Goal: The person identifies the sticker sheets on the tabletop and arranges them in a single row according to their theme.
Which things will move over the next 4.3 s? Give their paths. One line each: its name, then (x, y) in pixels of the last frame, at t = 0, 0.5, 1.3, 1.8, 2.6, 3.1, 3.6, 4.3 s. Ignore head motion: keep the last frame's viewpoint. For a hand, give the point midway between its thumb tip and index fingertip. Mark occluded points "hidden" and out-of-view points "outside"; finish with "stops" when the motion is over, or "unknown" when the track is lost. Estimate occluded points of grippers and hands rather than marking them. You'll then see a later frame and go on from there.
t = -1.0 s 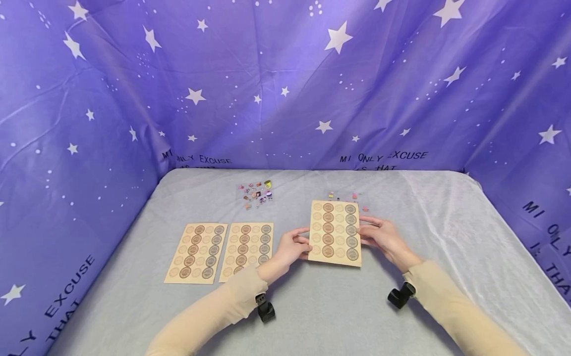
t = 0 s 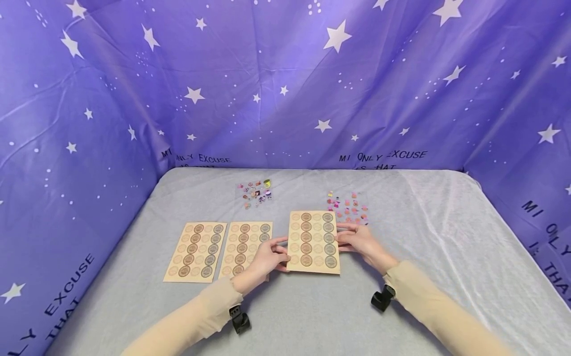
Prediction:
tan sheet of round stickers: (313, 241) (305, 245) (300, 246) stops
left hand: (293, 250) (286, 253) (280, 256) (280, 257) (279, 256) (282, 247) (299, 235) (324, 215)
right hand: (340, 233) (333, 236) (327, 238) (326, 239) (326, 241) (334, 242) (350, 234) (369, 218)

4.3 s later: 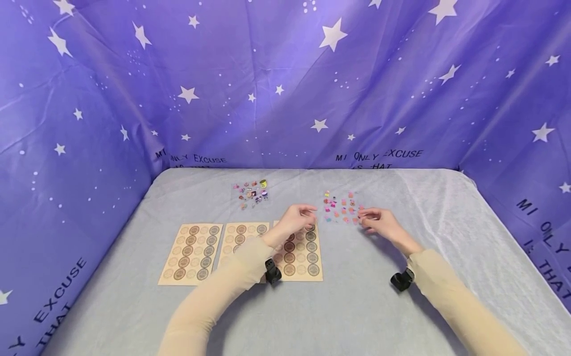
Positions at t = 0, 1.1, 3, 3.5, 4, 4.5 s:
clear sheet of pink stickers: (344, 208) (344, 208) (345, 209) (347, 210) (349, 214) (350, 219)
left hand: (321, 215) (328, 205) unknown
right hand: (366, 218) (374, 204) (373, 204) (373, 206) (376, 208) (380, 214)

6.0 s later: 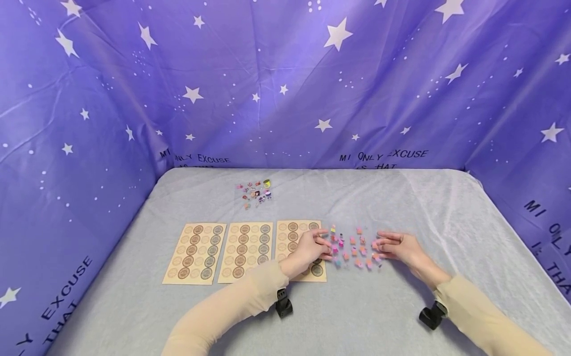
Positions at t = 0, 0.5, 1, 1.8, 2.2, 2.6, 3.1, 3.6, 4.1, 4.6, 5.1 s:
left hand: (334, 242) (334, 244) (336, 244) (328, 244) (315, 242) (296, 236) (273, 227) (251, 219) (241, 209) (236, 199) (235, 196)
right hand: (384, 241) (385, 244) (385, 245) (381, 243) (367, 237) (348, 229) (329, 220) (309, 213) (294, 206) (282, 197) (279, 194)

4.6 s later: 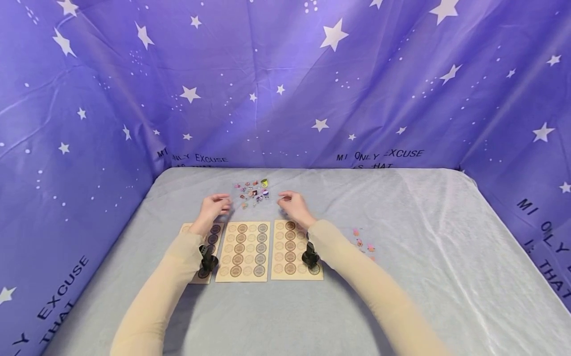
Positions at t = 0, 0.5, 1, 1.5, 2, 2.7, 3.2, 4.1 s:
clear sheet of purple and yellow cartoon stickers: (252, 194) (252, 194) (252, 194) (251, 194) (251, 195) (259, 196) (268, 198) (289, 202)
left hand: (234, 198) (233, 195) (233, 194) (234, 195) (236, 196) (244, 196) (250, 199) (270, 205)
right hand: (279, 197) (276, 194) (274, 194) (274, 196) (275, 199) (283, 200) (293, 202) (317, 210)

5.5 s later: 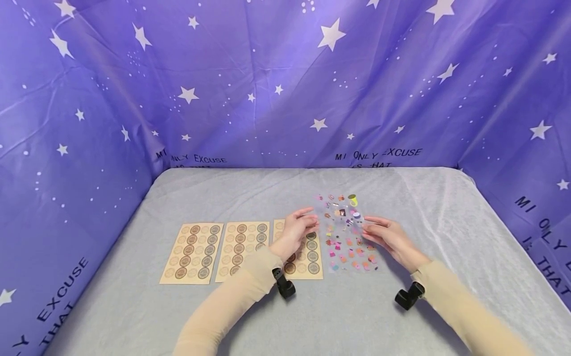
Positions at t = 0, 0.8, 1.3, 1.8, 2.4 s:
clear sheet of purple and yellow cartoon stickers: (338, 215) (372, 223) (395, 234) (406, 241) (407, 243)
left hand: (319, 214) (353, 223) (374, 232) (385, 239) (387, 242)
right hand: (370, 223) (409, 236) (435, 248) (448, 254) (449, 256)

